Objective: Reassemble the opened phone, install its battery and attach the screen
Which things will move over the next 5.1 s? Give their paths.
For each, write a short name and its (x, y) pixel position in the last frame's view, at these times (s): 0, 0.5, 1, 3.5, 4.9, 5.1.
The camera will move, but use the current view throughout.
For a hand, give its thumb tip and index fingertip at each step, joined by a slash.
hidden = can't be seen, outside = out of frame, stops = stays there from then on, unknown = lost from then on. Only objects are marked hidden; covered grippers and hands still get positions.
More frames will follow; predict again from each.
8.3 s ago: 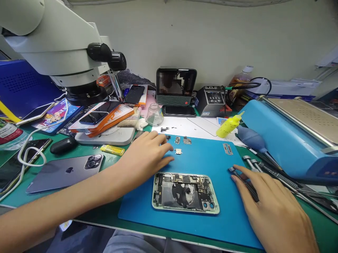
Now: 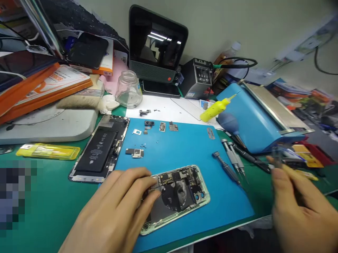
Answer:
opened phone chassis: (172, 197) (174, 201) (174, 202) (163, 205) stops
dark gray screwdriver: (228, 169) (228, 169) (228, 169) (181, 177) (179, 180) (212, 166)
metal tweezers: (277, 160) (254, 167) hidden (277, 192) stops
left hand: (152, 196)/(158, 184) (153, 209)/(155, 179) (151, 204)/(150, 179) (147, 208)/(158, 206) (150, 218)/(165, 198) (128, 183)/(144, 170)
right hand: (271, 174)/(267, 162) (264, 174)/(258, 166) (240, 154)/(234, 152) (184, 180)/(191, 146) (188, 178)/(191, 151) (215, 170)/(242, 137)

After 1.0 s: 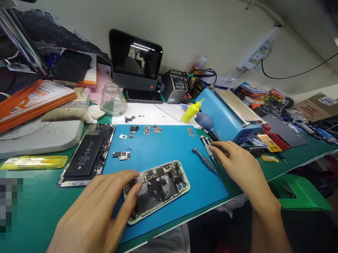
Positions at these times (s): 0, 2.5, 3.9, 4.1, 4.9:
opened phone chassis: (157, 190) (144, 191) (144, 191) (144, 191) (139, 191)
dark gray screwdriver: (206, 162) (162, 171) (159, 174) (185, 159) (156, 170)
left hand: (136, 194)/(135, 175) (130, 195)/(138, 190) (133, 202)/(143, 182) (114, 179)/(128, 166) (119, 181)/(136, 170)
right hand: (212, 145)/(210, 145) (158, 167)/(166, 142) (160, 165)/(164, 145) (180, 156)/(197, 130) (144, 176)/(143, 151)

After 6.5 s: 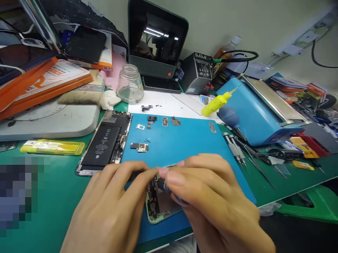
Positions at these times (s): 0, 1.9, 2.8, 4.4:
opened phone chassis: (168, 195) (184, 190) (182, 188) (184, 192)
dark gray screwdriver: (172, 191) (213, 155) stops
light gray screwdriver: (233, 149) (245, 144) (212, 137) (220, 147)
gray metal screwdriver: (239, 150) hidden hidden (249, 144)
left hand: (137, 185)/(157, 169) (159, 196)/(164, 178) (154, 185)/(162, 173) (156, 196)/(163, 177)
right hand: (180, 185)/(163, 171) (237, 143)/(237, 139) (210, 139)/(217, 122) (243, 141)/(237, 139)

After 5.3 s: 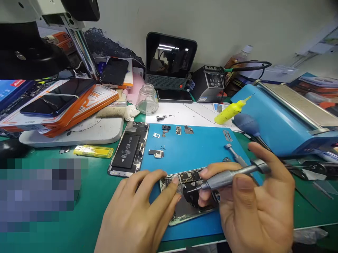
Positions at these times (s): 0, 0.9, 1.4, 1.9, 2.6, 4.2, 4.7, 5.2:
gray metal screwdriver: (228, 178) (209, 180) (209, 180) (208, 179) (208, 178) (221, 175) (208, 170) (196, 165)
left hand: (164, 192)/(176, 180) (162, 193)/(175, 179) (163, 193)/(174, 179) (161, 192)/(174, 179) (164, 192)/(175, 178) (164, 196)/(175, 181) (163, 199)/(174, 181) (163, 195)/(175, 180)
right hand: (239, 169)/(252, 143) (204, 176)/(217, 153) (205, 175)/(217, 153) (206, 176)/(217, 154) (205, 175)/(220, 155) (213, 183)/(214, 145) unknown

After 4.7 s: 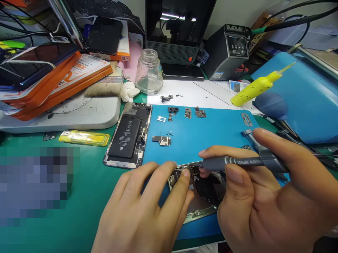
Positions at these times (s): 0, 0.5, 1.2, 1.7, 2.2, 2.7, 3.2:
opened phone chassis: (204, 191) (204, 191) (206, 192) (210, 192) (213, 192) (214, 194) (200, 176)
dark gray screwdriver: (262, 158) (262, 158) (262, 158) (262, 158) (262, 158) (262, 158) (278, 164)
gray metal screwdriver: (247, 167) (227, 160) (224, 160) (226, 158) outside (295, 156) hidden
left hand: (172, 193)/(185, 173) (172, 189)/(186, 172) (171, 189)/(186, 172) (167, 188)/(184, 170) (191, 205)/(182, 171) (200, 211)/(187, 171) (196, 189)/(184, 164)

